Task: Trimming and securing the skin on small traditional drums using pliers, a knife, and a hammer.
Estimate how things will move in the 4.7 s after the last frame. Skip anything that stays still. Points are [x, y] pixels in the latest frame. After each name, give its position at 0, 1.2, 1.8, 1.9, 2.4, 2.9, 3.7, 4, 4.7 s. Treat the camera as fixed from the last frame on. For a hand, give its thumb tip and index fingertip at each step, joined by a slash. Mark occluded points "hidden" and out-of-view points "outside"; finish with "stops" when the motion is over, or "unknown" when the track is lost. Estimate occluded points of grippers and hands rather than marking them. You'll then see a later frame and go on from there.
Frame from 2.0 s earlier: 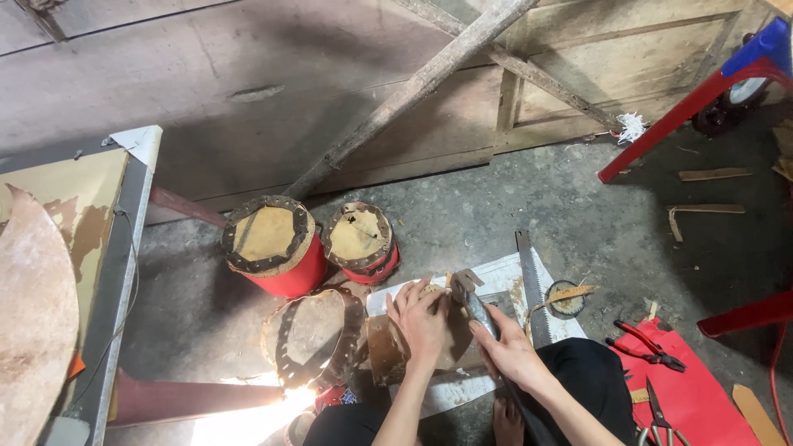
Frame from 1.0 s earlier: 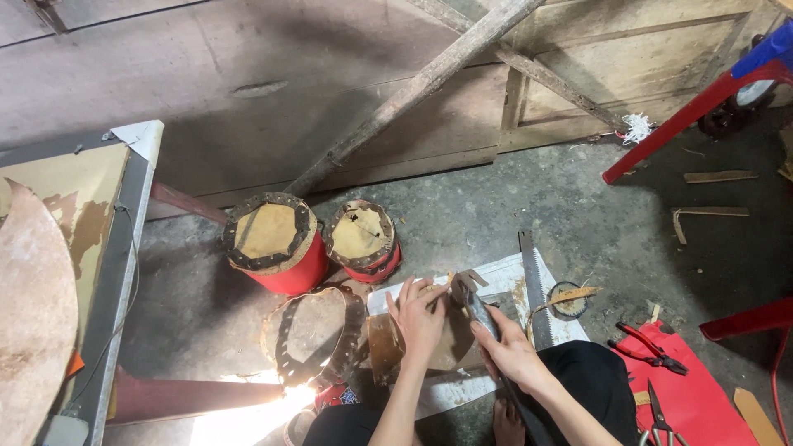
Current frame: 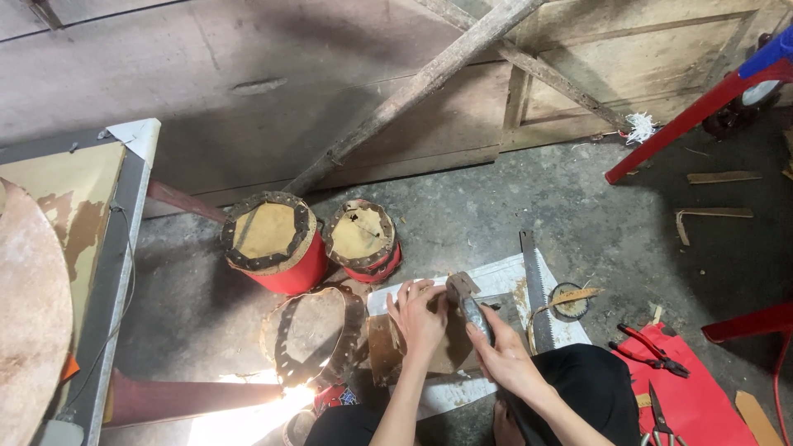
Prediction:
claw hammer: [476, 318] [476, 320] [475, 320] [475, 321] [473, 318] [477, 313] [481, 318] [486, 317] [495, 319]
right hand: [470, 330]/[465, 310] [470, 331]/[466, 309] [470, 334]/[468, 308] [470, 336]/[467, 310] [468, 331]/[466, 304] [472, 327]/[467, 302] [477, 332]/[476, 308] [480, 330]/[477, 305] [489, 333]/[485, 310]

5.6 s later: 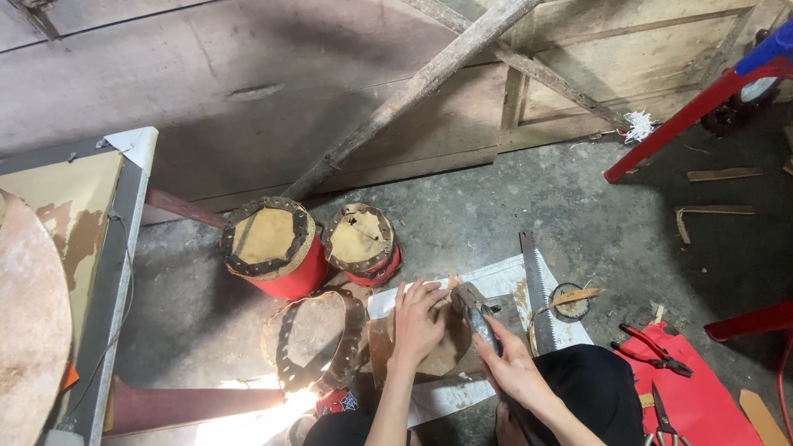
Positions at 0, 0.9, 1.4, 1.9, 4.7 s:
claw hammer: [481, 326] [465, 316] [464, 313] [461, 315] outside
small drum with round tan hide top: [447, 343] [447, 343] [447, 343] [447, 343] [433, 335]
left hand: [446, 308]/[447, 295] [446, 314]/[432, 283] [446, 313]/[428, 279] [443, 313]/[429, 276] [404, 350]/[389, 337]
right hand: [476, 342]/[473, 317] [462, 331]/[462, 300] stops

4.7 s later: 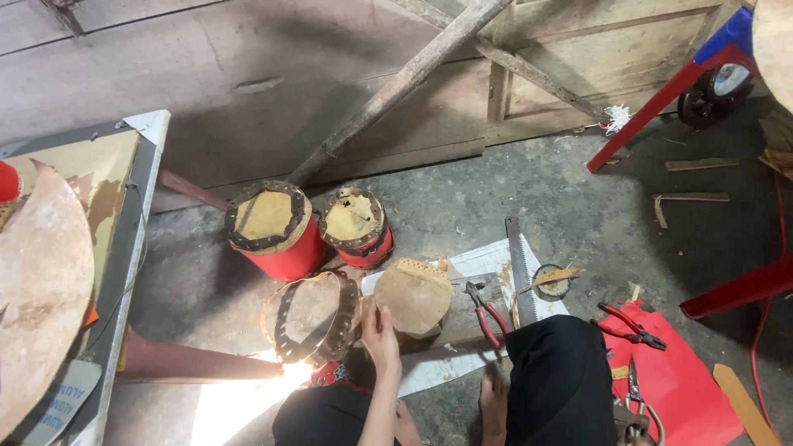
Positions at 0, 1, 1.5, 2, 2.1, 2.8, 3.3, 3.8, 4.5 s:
left hand: [387, 310]/[375, 300] [386, 304]/[381, 289] [385, 299]/[382, 285] [389, 298]/[377, 281] [389, 297]/[378, 281] [391, 299]/[378, 281] [385, 297]/[377, 281] [389, 314]/[385, 308] [386, 319]/[383, 316]

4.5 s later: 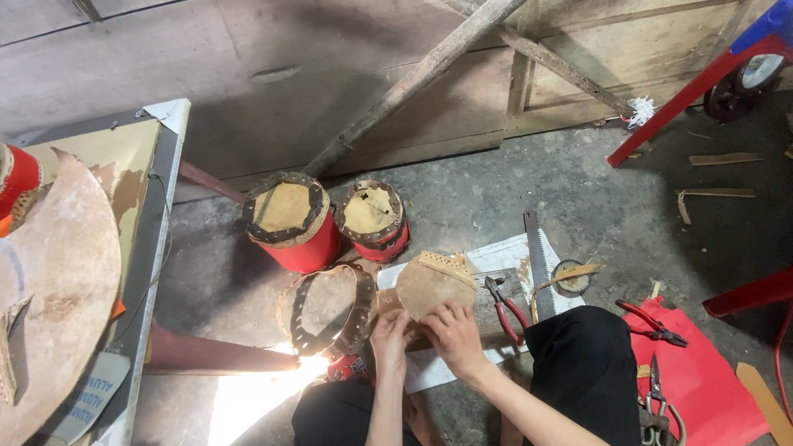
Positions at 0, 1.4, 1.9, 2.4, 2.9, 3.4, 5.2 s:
long perforated leather strip: [570, 273] [570, 273] [570, 273] [570, 273] [570, 273] [570, 273] [602, 340]
left hand: [405, 315]/[403, 312] [408, 315]/[407, 313] [408, 312]/[407, 313] [408, 312]/[407, 314] [410, 312]/[409, 314] [411, 310]/[405, 307] [319, 300]/[331, 306]
right hand: [423, 328]/[424, 317] [433, 348]/[427, 314] [434, 348]/[429, 314] [467, 343]/[458, 311] [448, 347]/[434, 311] [508, 321]/[500, 290] [554, 319]/[558, 312]

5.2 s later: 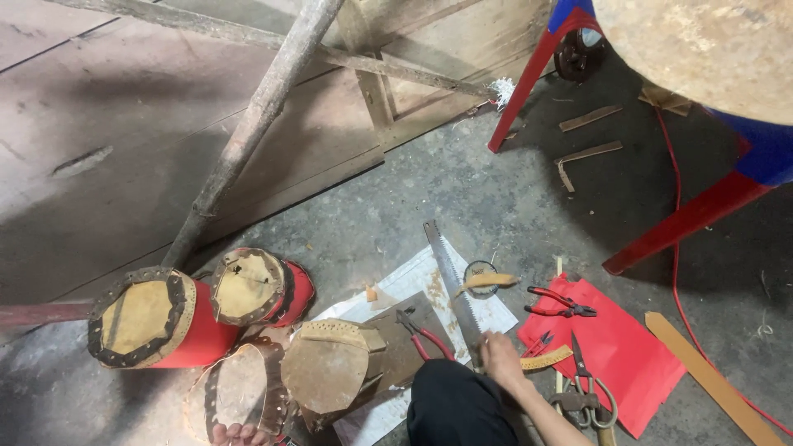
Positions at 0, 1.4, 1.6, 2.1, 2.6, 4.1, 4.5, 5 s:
long perforated leather strip: [527, 363] outside outside outside [358, 430] [378, 400] [376, 398] [353, 394]
left hand: [217, 419]/[228, 427] outside outside outside [286, 414]/[277, 393] [290, 394]/[289, 378] [296, 393]/[295, 378] [300, 393]/[297, 377]
right hand: [483, 342]/[486, 333] outside [450, 434]/[448, 434] outside outside [448, 399]/[435, 393] [444, 403]/[432, 399] [341, 432]/[324, 409]

